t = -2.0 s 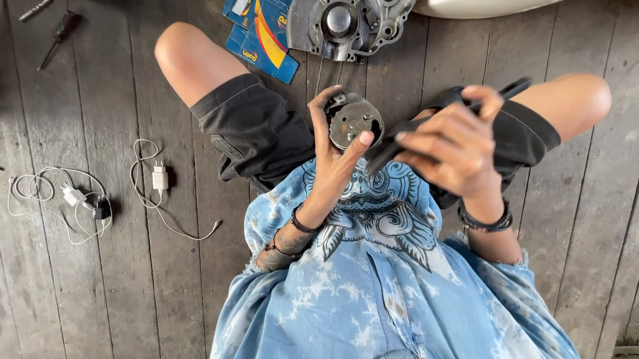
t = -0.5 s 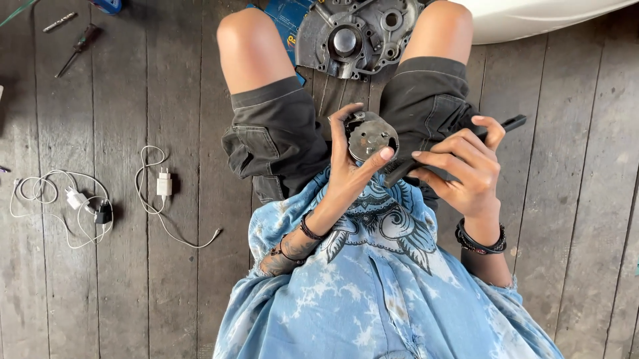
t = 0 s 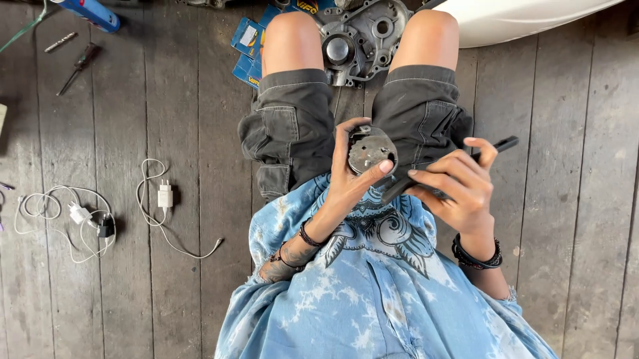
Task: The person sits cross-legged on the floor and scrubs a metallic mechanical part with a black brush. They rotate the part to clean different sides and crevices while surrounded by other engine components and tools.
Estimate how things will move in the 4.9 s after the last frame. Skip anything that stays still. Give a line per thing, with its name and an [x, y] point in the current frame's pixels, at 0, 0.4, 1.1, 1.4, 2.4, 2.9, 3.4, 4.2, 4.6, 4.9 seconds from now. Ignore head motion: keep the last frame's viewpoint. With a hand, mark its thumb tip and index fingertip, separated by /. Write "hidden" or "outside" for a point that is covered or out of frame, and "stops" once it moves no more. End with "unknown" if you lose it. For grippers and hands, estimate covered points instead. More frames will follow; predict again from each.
round metal gear assembly: [371, 151] [359, 147] [355, 150] [357, 150] [348, 148] [348, 149] [350, 151] [359, 173] [361, 171] [361, 163]
black brush: [449, 170] [432, 168] [421, 178] [421, 176] [416, 180] [420, 175] [427, 168] [433, 158] [437, 157] [425, 164]
left hand: [390, 161]/[367, 119] [383, 161]/[352, 118] [379, 158]/[350, 121] [377, 159]/[353, 120] [371, 164]/[345, 120] [351, 156]/[341, 125] [361, 159]/[343, 119] [367, 168]/[319, 91] [374, 165]/[366, 124] [376, 158]/[363, 122]
right hand: [403, 184]/[409, 177] [397, 179]/[403, 168] [396, 171]/[405, 173] [392, 171]/[404, 174] [391, 177]/[396, 174] [400, 175]/[404, 172] [404, 168]/[411, 164] [399, 152]/[403, 144] [399, 147]/[405, 146] [390, 150]/[397, 148]

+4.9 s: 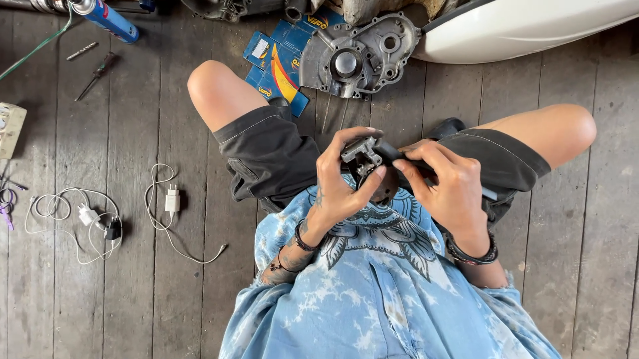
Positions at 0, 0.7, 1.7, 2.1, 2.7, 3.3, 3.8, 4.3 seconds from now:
round metal gear assembly: [369, 170] [363, 169] [365, 172] [382, 185] [363, 177] [355, 172] [362, 179] [354, 171]
black brush: [432, 174] [430, 177] [432, 173] [430, 171] [429, 174] [426, 180] [428, 178] [424, 196]
left hand: [384, 165]/[373, 131] [377, 164]/[359, 119] [375, 165]/[355, 109] [392, 180]/[366, 107] [364, 165]/[366, 118] [355, 158]/[359, 118] [362, 167]/[363, 117] [352, 157]/[355, 111]
right hand: [397, 159]/[404, 156] [401, 164]/[409, 162] [398, 162]/[407, 162] [402, 157]/[410, 159] [403, 164]/[411, 166] [398, 175]/[407, 176] [401, 171]/[410, 170] [393, 190]/[401, 190]

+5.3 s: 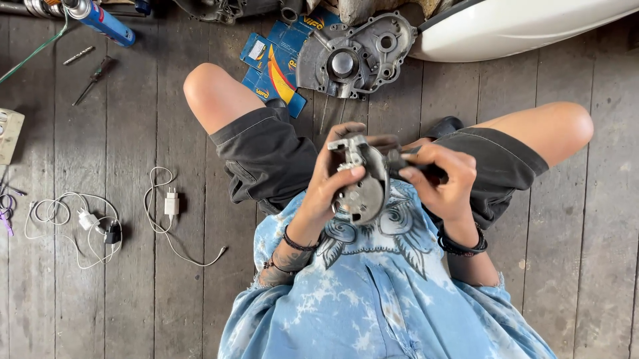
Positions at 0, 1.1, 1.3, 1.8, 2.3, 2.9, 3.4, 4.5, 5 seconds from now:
round metal gear assembly: [359, 181] [348, 172] [360, 184] [362, 189] [365, 189] [345, 142] [345, 158] [344, 168] [342, 165]
black brush: [426, 170] [424, 180] [430, 179] [431, 179] [427, 172] [395, 168] [412, 175] [400, 198] [401, 193]
left hand: [362, 171]/[363, 126] [361, 172]/[325, 119] [382, 194]/[350, 139] [385, 206]/[349, 156] [388, 205]/[343, 147] [306, 125]/[338, 94] [341, 152]/[340, 126] [346, 163]/[343, 141] [347, 160]/[343, 140]
right hand: [400, 164]/[405, 164] [396, 176]/[407, 178] [404, 172]/[412, 175] [404, 176]/[410, 178] [394, 164]/[403, 163] [408, 178]/[386, 153] [392, 168]/[401, 168] [367, 197]/[378, 201] [373, 190]/[382, 196]

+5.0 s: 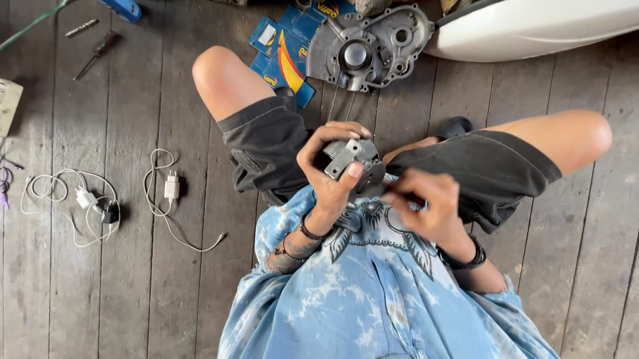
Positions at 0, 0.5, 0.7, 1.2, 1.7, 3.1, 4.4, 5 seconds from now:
round metal gear assembly: [357, 167] [354, 168] [355, 171] [354, 154] [358, 140] [363, 162] [378, 176] [370, 172]
black brush: [411, 197] [404, 196] [400, 203] [411, 182] [418, 182] [413, 178] [430, 178] [416, 198]
left hand: [364, 162]/[359, 140] [361, 164]/[353, 141] [357, 164]/[355, 143] [330, 120]/[350, 116] [340, 125]/[335, 108] [361, 140]/[362, 117] [378, 169]/[378, 125] [372, 159]/[369, 121]
right hand: [383, 193]/[391, 199] [378, 191]/[385, 195] [373, 194]/[381, 201] [393, 174]/[399, 181] [394, 173]/[401, 170] [401, 170]/[408, 174] [406, 174]/[425, 174] [381, 202]/[400, 202]

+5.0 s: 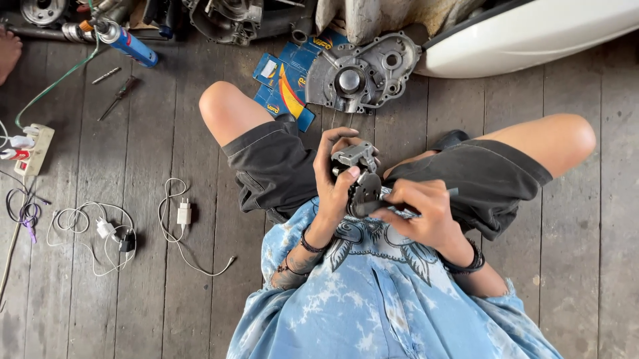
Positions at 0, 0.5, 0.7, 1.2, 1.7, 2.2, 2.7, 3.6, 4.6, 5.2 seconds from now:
round metal gear assembly: [357, 179] [357, 179] [352, 174] [358, 174] [351, 163] [342, 160] [342, 160] [358, 176] [331, 168] [356, 175]
black brush: [405, 201] [398, 202] [405, 187] [404, 189] [400, 199] [397, 207] [389, 180] [417, 176] [389, 191] [414, 173]
left hand: [357, 167]/[354, 133] [355, 162]/[355, 135] [351, 158]/[350, 129] [359, 156]/[350, 125] [353, 148]/[333, 111] [339, 141]/[322, 107] [339, 145]/[327, 111] [356, 159]/[350, 125] [319, 156]/[315, 125] [346, 162]/[350, 125]
right hand: [371, 207]/[391, 207] [364, 210]/[386, 209] [374, 186]/[393, 190] [374, 186]/[390, 189] [368, 197]/[388, 200] [367, 205]/[383, 206] [377, 179]/[398, 183] [402, 168]/[409, 172] [371, 185]/[384, 194] [407, 173]/[408, 172]

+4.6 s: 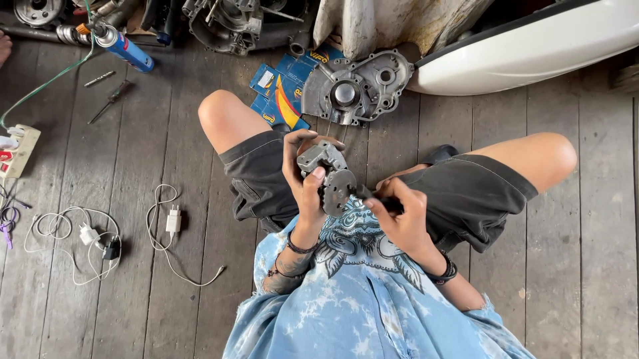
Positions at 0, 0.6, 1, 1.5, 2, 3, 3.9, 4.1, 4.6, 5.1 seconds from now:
round metal gear assembly: [330, 177] [355, 185] [362, 192] [355, 184] [353, 166] [351, 172] [349, 171] [357, 173] [348, 168] [348, 167]
black brush: [385, 202] [410, 185] [414, 179] [412, 190] [395, 182] [400, 195] [396, 194] [405, 183] [394, 196] [397, 184]
left hand: [320, 166]/[316, 136] [346, 173]/[350, 137] [357, 180]/[366, 143] [350, 172]/[354, 141] [349, 153]/[344, 141] [358, 165]/[350, 139] [356, 162]/[347, 135] [361, 166]/[353, 139] [351, 160]/[344, 135] [355, 161]/[344, 136]
right hand: [368, 195]/[380, 204] [403, 185]/[404, 184] [393, 170]/[404, 173] [393, 190]/[400, 184] [384, 175]/[390, 168] [381, 188]/[389, 193] [382, 189]/[387, 196] [393, 173]/[395, 180] [378, 192]/[385, 199] [382, 179]/[390, 184]

